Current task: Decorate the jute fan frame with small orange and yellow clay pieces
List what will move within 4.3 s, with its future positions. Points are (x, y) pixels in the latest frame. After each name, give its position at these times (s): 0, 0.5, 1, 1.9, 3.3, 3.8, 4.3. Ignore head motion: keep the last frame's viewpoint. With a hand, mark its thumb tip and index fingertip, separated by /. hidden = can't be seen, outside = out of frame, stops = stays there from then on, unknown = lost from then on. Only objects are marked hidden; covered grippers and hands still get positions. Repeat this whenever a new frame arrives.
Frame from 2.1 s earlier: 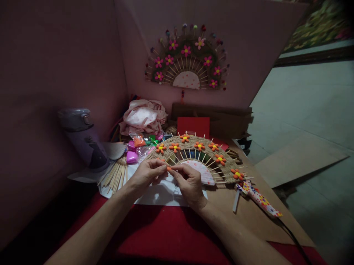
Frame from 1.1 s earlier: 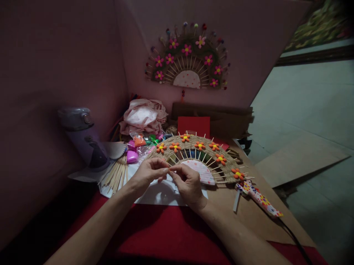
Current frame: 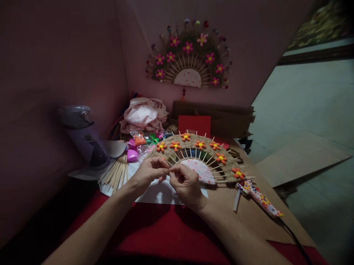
left hand: (172, 172)/(169, 170) (169, 165)/(168, 164) (168, 163)/(166, 161) (168, 164)/(167, 160) (170, 165)/(169, 165) (171, 166)/(168, 171) (171, 168)/(169, 169)
right hand: (171, 173)/(170, 175) (176, 168)/(173, 165) (174, 167)/(171, 165) (174, 166)/(169, 165) (169, 171)/(169, 171) (170, 171)/(169, 168) (173, 168)/(172, 170)

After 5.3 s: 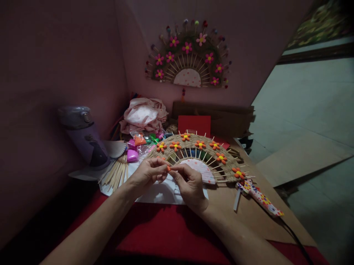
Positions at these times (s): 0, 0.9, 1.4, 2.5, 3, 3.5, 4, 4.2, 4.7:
left hand: (170, 167)/(169, 167) (168, 164)/(168, 164) (171, 166)/(168, 168) (171, 168)/(170, 168) (170, 166)/(169, 167) (160, 157)/(158, 155) (155, 164)/(158, 162) stops
right hand: (170, 172)/(169, 171) (171, 171)/(172, 166) (170, 171)/(170, 169) (171, 171)/(170, 170) (171, 171)/(170, 171) (173, 170)/(171, 168) (173, 171)/(170, 169) (171, 172)/(169, 170) (165, 177)/(166, 173)

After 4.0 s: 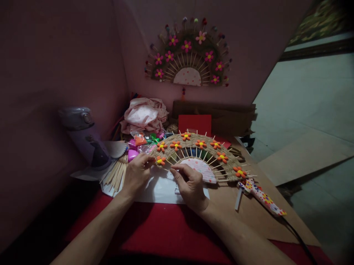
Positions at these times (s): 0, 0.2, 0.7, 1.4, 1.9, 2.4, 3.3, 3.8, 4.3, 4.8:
right hand: (173, 171)/(170, 169) (172, 171)/(169, 170) (166, 177)/(167, 173) (171, 171)/(171, 176) (171, 171)/(171, 176) (172, 170)/(171, 175) (171, 171)/(171, 177) (171, 171)/(171, 177) (169, 172)/(170, 176) (177, 160)/(170, 161)

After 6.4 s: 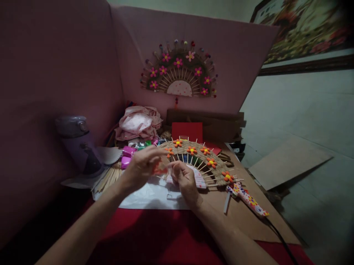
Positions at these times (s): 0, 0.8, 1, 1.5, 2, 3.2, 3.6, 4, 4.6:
clear bag of orange clay: (160, 170) (155, 184) (155, 184) (155, 183) (158, 179) (158, 165) (157, 165) (157, 169) (157, 170)
left hand: (159, 155)/(166, 153) (161, 175)/(164, 169) (160, 173)/(163, 168) (160, 171)/(162, 169) (162, 176)/(155, 174) (161, 173)/(160, 182) (161, 174)/(161, 180) (158, 165)/(159, 158) (160, 166)/(160, 164)
right hand: (174, 165)/(169, 171) (161, 179)/(166, 186) (162, 179)/(166, 185) (162, 179)/(165, 186) (168, 175)/(167, 179) (170, 175)/(167, 172) (165, 178)/(160, 177) (164, 176)/(162, 174) (164, 175)/(163, 170)

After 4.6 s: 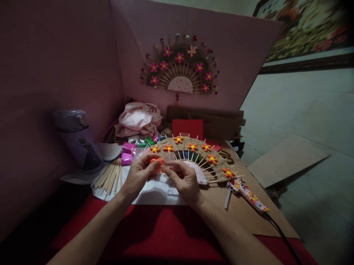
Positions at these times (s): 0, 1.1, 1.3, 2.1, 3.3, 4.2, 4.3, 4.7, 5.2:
clear bag of orange clay: (158, 165) (158, 167) (158, 164) (157, 166) (160, 170) (158, 172) stops
right hand: (166, 171)/(164, 166) (165, 170)/(161, 165) (166, 167)/(163, 166) (164, 173)/(163, 167) (170, 165)/(166, 163) (175, 168)/(163, 165) (176, 167)/(163, 163) (177, 168)/(165, 167) (179, 164)/(167, 167)

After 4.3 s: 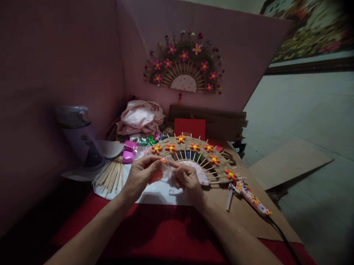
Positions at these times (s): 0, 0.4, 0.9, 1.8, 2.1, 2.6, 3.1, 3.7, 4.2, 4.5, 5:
clear bag of orange clay: (160, 172) (161, 175) (161, 172) (162, 176) (162, 174) (162, 175) (161, 175) (161, 176) (159, 180) (159, 186) (154, 188)
left hand: (164, 161)/(164, 162) (166, 163)/(167, 163) (163, 160)/(165, 159) (164, 162)/(167, 164) (163, 161)/(165, 162) (164, 162)/(166, 164) (164, 161)/(165, 163) (163, 161)/(166, 162) (164, 163)/(165, 170) (165, 166)/(162, 171) (162, 167)/(160, 169)
right hand: (178, 167)/(165, 163) (179, 168)/(167, 166) (182, 163)/(169, 166) (175, 170)/(167, 169) (180, 163)/(169, 166) (179, 163)/(169, 168) (180, 163)/(169, 168) (176, 165)/(163, 167) (167, 172)/(167, 175) (169, 176)/(164, 172) (164, 179)/(156, 175)

